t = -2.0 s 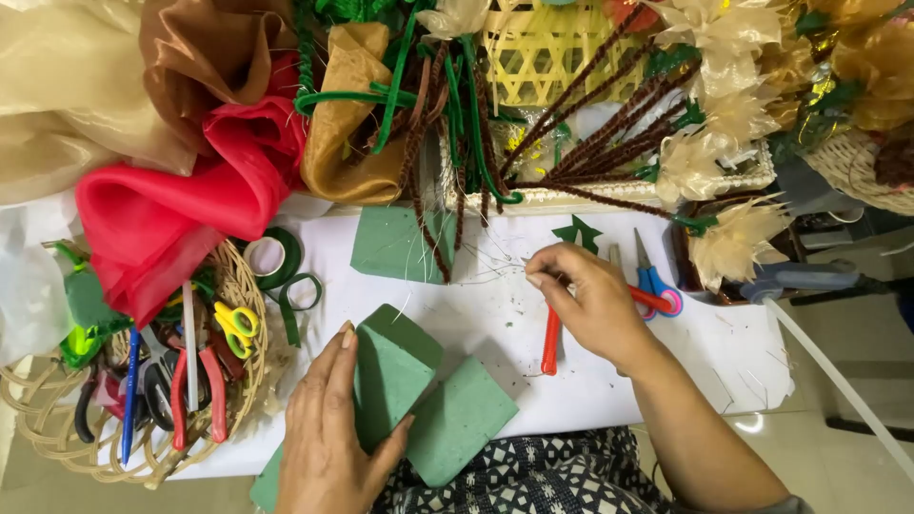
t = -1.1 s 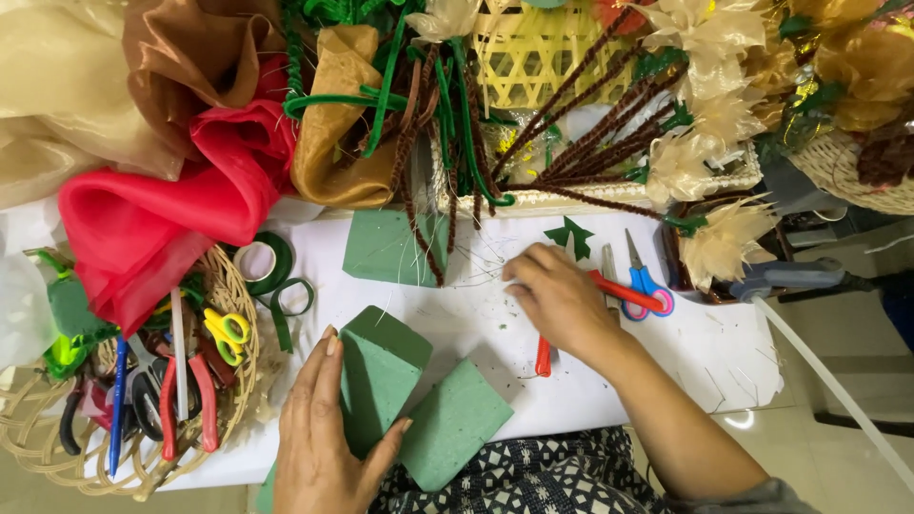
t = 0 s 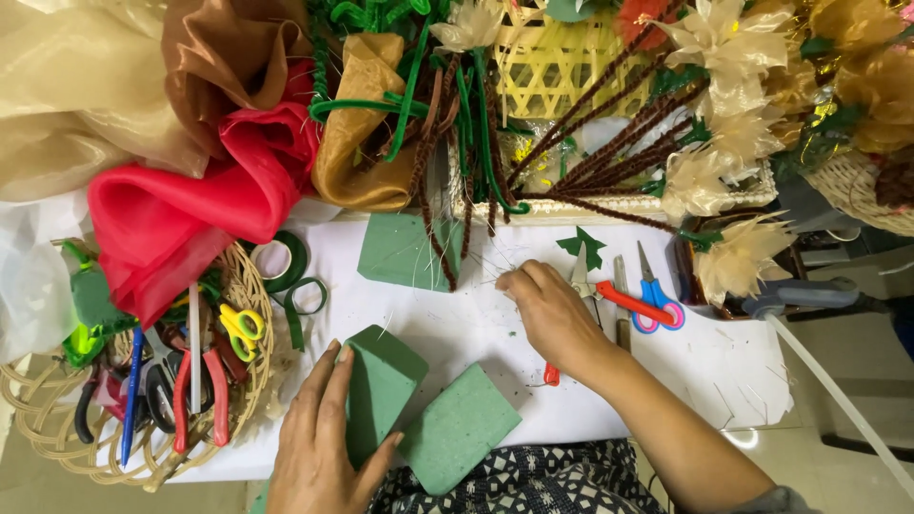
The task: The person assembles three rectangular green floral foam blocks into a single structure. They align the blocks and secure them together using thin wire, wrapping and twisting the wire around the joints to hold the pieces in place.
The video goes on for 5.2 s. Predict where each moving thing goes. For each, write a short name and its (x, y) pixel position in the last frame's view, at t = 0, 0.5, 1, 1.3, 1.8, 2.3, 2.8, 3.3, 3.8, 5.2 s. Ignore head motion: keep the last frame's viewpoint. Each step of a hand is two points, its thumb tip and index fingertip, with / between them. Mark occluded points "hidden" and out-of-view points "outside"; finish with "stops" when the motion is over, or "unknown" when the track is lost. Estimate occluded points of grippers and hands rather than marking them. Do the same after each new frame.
long green floral foam block: (357, 411) (352, 413) (340, 401) (341, 398) (337, 405) (337, 405) (337, 405) (344, 405) (350, 418) (363, 419)
short piece of thin wire: hidden (486, 298) (476, 307) (470, 318) (445, 374) (454, 370) (457, 371) (458, 336) (441, 357) (448, 369)
left hand: (397, 434)/(345, 353) (395, 432)/(349, 352) (401, 368)/(348, 307) (411, 363)/(346, 309) (432, 375)/(443, 370) (433, 370)/(446, 357) (430, 374)/(443, 360) (400, 400)/(335, 328) (393, 457)/(341, 366) (403, 457)/(363, 361)
right hand: (519, 295)/(503, 284) (505, 311)/(495, 306) (496, 317)/(486, 312) (486, 326)/(474, 316) (455, 369)/(451, 362) (469, 366)/(464, 366) (466, 366)/(465, 371) (487, 333)/(471, 333) (474, 334)/(460, 334) (463, 356)/(451, 358)

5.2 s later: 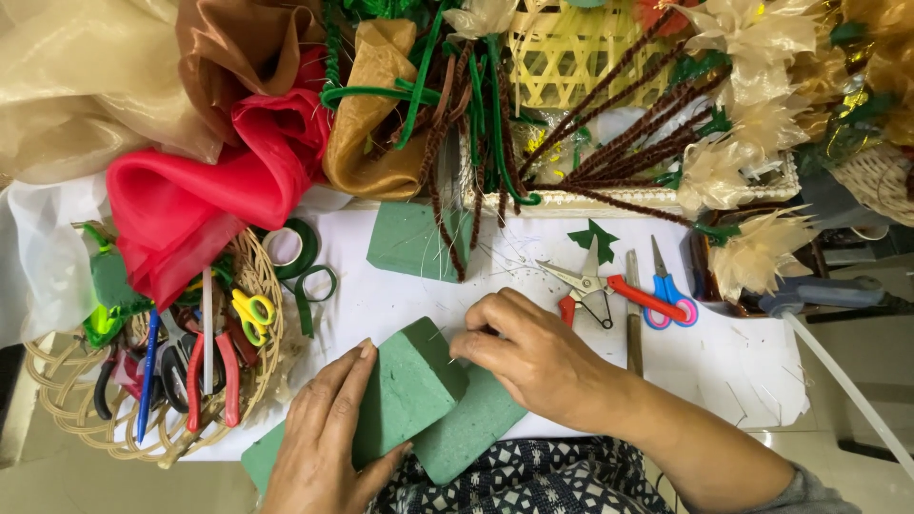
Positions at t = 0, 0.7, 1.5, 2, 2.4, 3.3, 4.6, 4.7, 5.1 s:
long green floral foam block: (368, 405) (350, 406) (344, 410) (324, 425) (286, 446) (393, 437) (457, 397) (457, 397) (454, 389)
short green floral foam block: (418, 240) (418, 240) (408, 247) (397, 252) (405, 311) (566, 248) (528, 239) (529, 240) (525, 232)
short piece of thin wire: (454, 358) (408, 332) (402, 339) (380, 351) (327, 387) hidden hidden hidden hidden
left hand: (408, 444)/(369, 348) (380, 441)/(325, 352) (369, 443)/(332, 353) (347, 459)/(306, 365) (303, 494)/(261, 397) (414, 477)/(395, 346) (491, 443)/(495, 310) (490, 441)/(494, 309) (488, 432)/(487, 301)
right hand: (469, 346)/(457, 347) (474, 307)/(490, 248) (443, 298)/(489, 219) (412, 304)/(471, 237) (436, 364)/(471, 283) (579, 311)/(639, 220) (551, 313)/(598, 209) (555, 318)/(599, 207) (552, 309)/(592, 207)

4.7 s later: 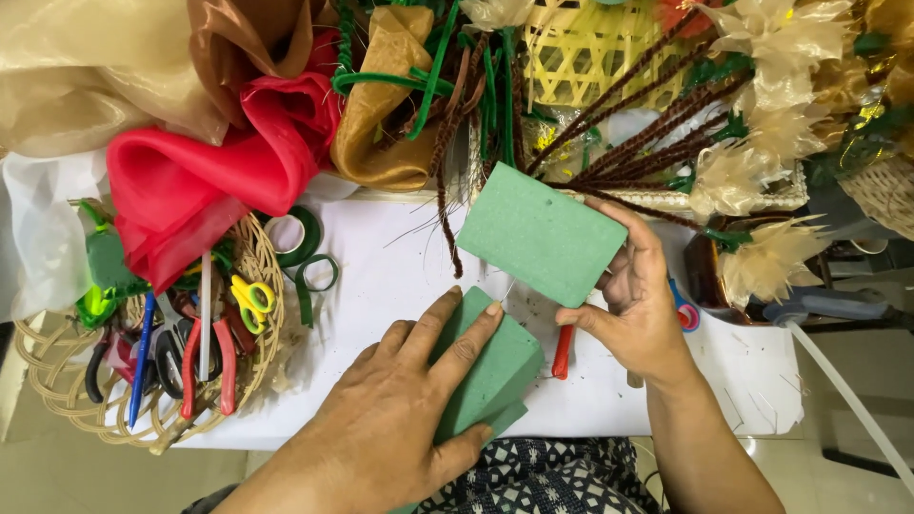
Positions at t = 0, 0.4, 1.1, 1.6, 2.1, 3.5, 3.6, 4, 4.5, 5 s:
long green floral foam block: (457, 393) (454, 386) (444, 383) (442, 380) (439, 374) (436, 370) stops
short green floral foam block: (541, 236) (537, 230) (533, 225) (523, 226) (526, 221) (524, 206) (529, 199) (520, 204) (508, 211) (505, 211)
left hand: (487, 439)/(497, 306) (486, 430)/(491, 297) (472, 425)/(477, 298) (466, 420)/(471, 291) (471, 409)/(471, 284) (473, 403)/(472, 280) (473, 403)/(472, 283) (470, 403)/(469, 280) stops
right hand: (558, 317)/(607, 207) (555, 307)/(600, 206) (554, 305)/(595, 198) (546, 301)/(585, 197) (550, 300)/(587, 196) (545, 279)/(588, 187) (550, 273)/(595, 184) (539, 279)/(584, 184) (531, 282)/(573, 188) (527, 284)/(569, 190)

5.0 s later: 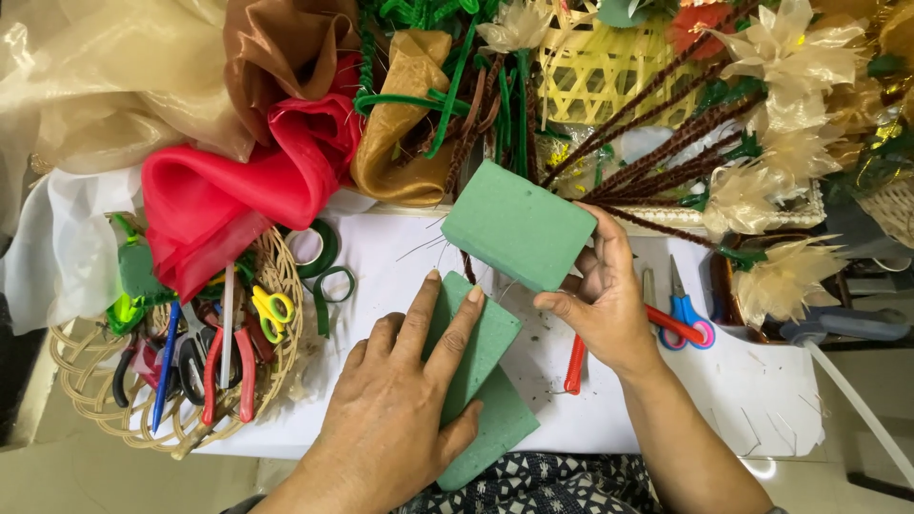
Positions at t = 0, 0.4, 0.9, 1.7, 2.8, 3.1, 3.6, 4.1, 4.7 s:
long green floral foam block: (443, 380) (442, 380) (442, 379) (453, 382) (506, 403) (505, 406) (503, 408) (468, 280) (410, 229)
short green floral foam block: (518, 227) (514, 231) (507, 240) (519, 253) (503, 214) (497, 220) (495, 219) (461, 51) (397, 18)
left hand: (481, 411)/(477, 292) (479, 409)/(475, 291) (481, 408)/(473, 289) (499, 403)/(491, 293) (451, 291)/(382, 169) (453, 255)/(425, 162) (450, 280)/(392, 167) (449, 359)/(419, 261) (370, 285)/(385, 221)
right hand: (539, 298)/(581, 207) (537, 302)/(575, 210) (534, 314)/(570, 218) (541, 333)/(576, 230) (563, 285)/(583, 200) (553, 289)/(568, 201) (551, 289)/(564, 206) (512, 128)/(548, 56) (555, 173)/(557, 117)

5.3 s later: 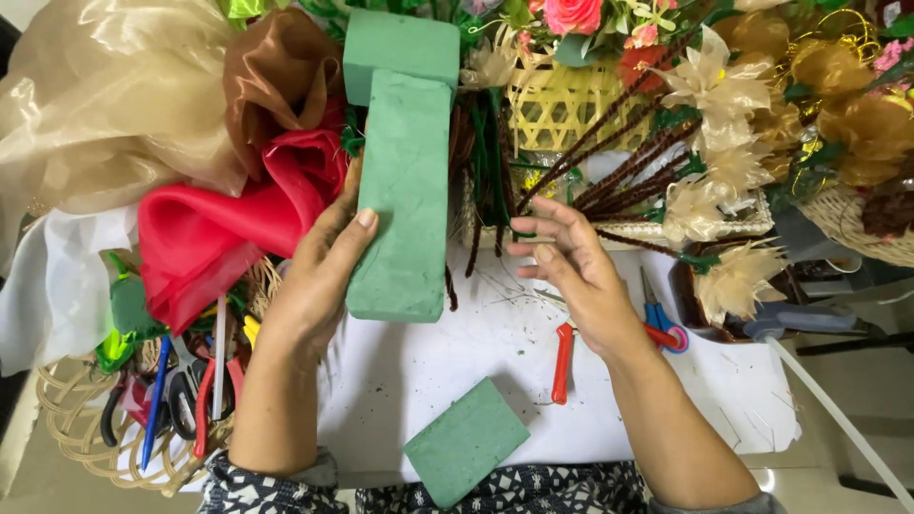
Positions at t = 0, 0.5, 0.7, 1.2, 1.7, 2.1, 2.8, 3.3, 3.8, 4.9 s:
long green floral foam block: (403, 200) (411, 207) (411, 210) (414, 205) (414, 203) (414, 203) (414, 203) (416, 201) (437, 201) (444, 205)
short green floral foam block: (466, 443) (466, 443) (466, 443) (466, 443) (466, 443) (463, 439) (318, 407) (284, 368) (319, 334) (330, 305)
left hand: (368, 199)/(362, 175) (387, 235)/(372, 202) (381, 241)/(371, 211) (370, 252)/(358, 210) (350, 373)/(338, 327) outside/(450, 394) (325, 473)/(271, 372) (289, 427)/(241, 331) (326, 387)/(285, 292) (325, 354)/(250, 262)
right hand: (541, 247)/(535, 200) (544, 282)/(539, 231) (542, 294)/(536, 243) (535, 350)/(524, 296) (549, 351)/(539, 317) (534, 337)/(524, 312) (472, 332)/(475, 293) (454, 312)/(454, 280) (495, 301)/(485, 267) (502, 304)/(493, 264)

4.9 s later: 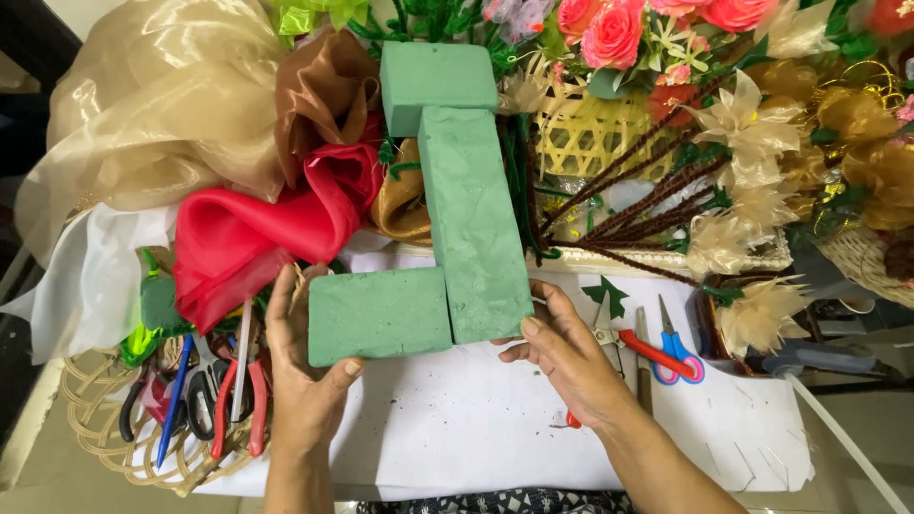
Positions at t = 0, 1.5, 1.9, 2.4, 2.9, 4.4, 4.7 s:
long green floral foam block: (474, 224) (466, 220) (468, 217) (458, 217) stops
short green floral foam block: (380, 316) (369, 379) (380, 420) (389, 399) (301, 442) (443, 375) (445, 378)
left hand: (357, 363)/(288, 269) (337, 437)/(329, 328) (332, 459)/(327, 341) (351, 451)/(341, 337) (281, 480)/(290, 358) (418, 425)/(398, 327) (310, 392)/(389, 322)
right hand: (526, 325)/(517, 285) (515, 318)/(506, 280) (520, 313)/(510, 276) (505, 316)/(500, 277) (484, 320)/(489, 273) (491, 319)/(493, 278) (493, 320)/(493, 278)

